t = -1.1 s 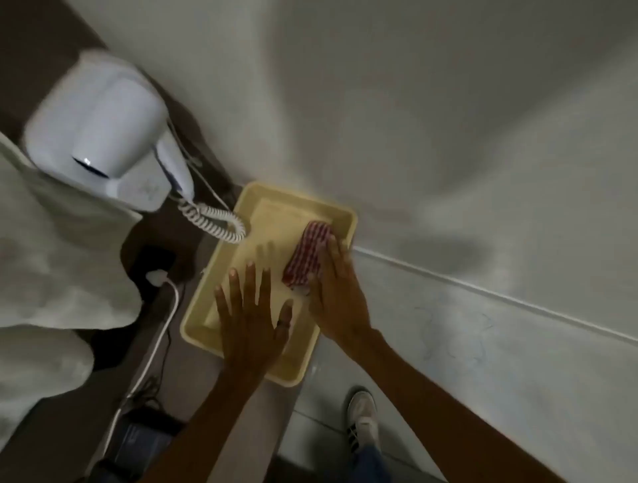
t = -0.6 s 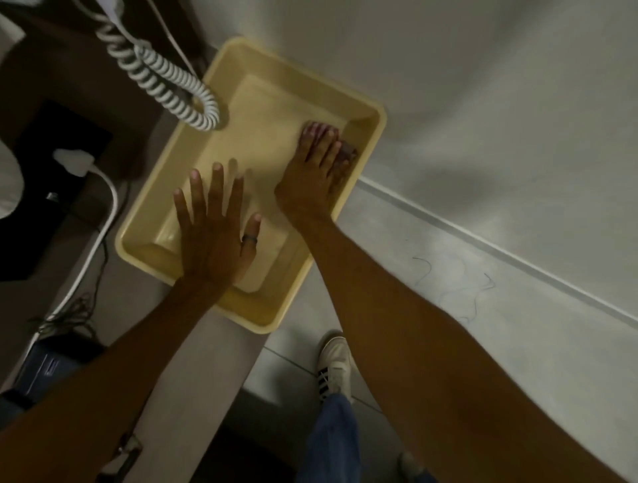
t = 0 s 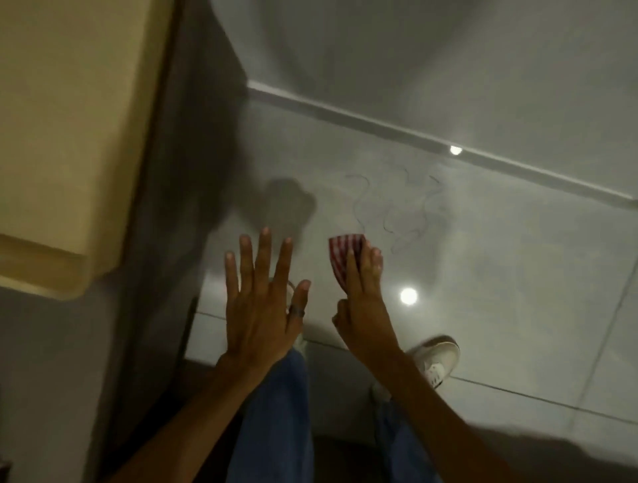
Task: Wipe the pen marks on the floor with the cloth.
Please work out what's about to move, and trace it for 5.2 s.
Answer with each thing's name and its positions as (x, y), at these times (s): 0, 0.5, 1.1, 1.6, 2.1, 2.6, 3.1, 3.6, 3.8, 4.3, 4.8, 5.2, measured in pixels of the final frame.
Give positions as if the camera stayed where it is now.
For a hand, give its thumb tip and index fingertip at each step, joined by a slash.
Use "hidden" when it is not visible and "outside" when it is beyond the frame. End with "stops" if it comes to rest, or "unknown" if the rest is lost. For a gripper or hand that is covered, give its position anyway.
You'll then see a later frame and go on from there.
red and white checkered cloth: (351, 271) (408, 272) (426, 243) (434, 221) (442, 197) (405, 224) (378, 253) (367, 238) (385, 225) (399, 210) (406, 181) (365, 180)
left hand: (306, 281)/(283, 236) (336, 232)/(323, 208) (336, 219)/(324, 196) stops
right hand: (344, 297)/(361, 249) (393, 281)/(403, 253) (406, 240)/(421, 219) (416, 218)/(428, 196) (428, 188)/(446, 170) (393, 221)/(405, 200) (362, 256)/(369, 233) (350, 241)/(356, 218) (367, 222)/(381, 202) (381, 207)/(393, 185) (388, 175)/(404, 154) (350, 186)/(349, 161)

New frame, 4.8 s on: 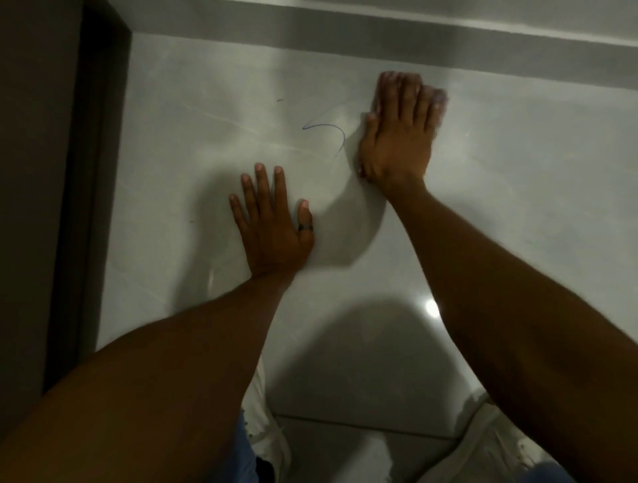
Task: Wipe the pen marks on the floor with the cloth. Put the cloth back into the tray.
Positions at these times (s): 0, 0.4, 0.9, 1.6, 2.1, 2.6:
red and white checkered cloth: (405, 114) (333, 124) (324, 138) (371, 243) (349, 245) hidden
left hand: (298, 202)/(269, 168) (298, 200)/(270, 168) (298, 201)/(270, 168) (296, 203)/(269, 169) (299, 189)/(309, 219) unknown
right hand: (371, 108)/(393, 69) (310, 137)/(301, 96) (293, 145)/(296, 105) (364, 271)/(340, 235) (354, 243)/(369, 182) unknown

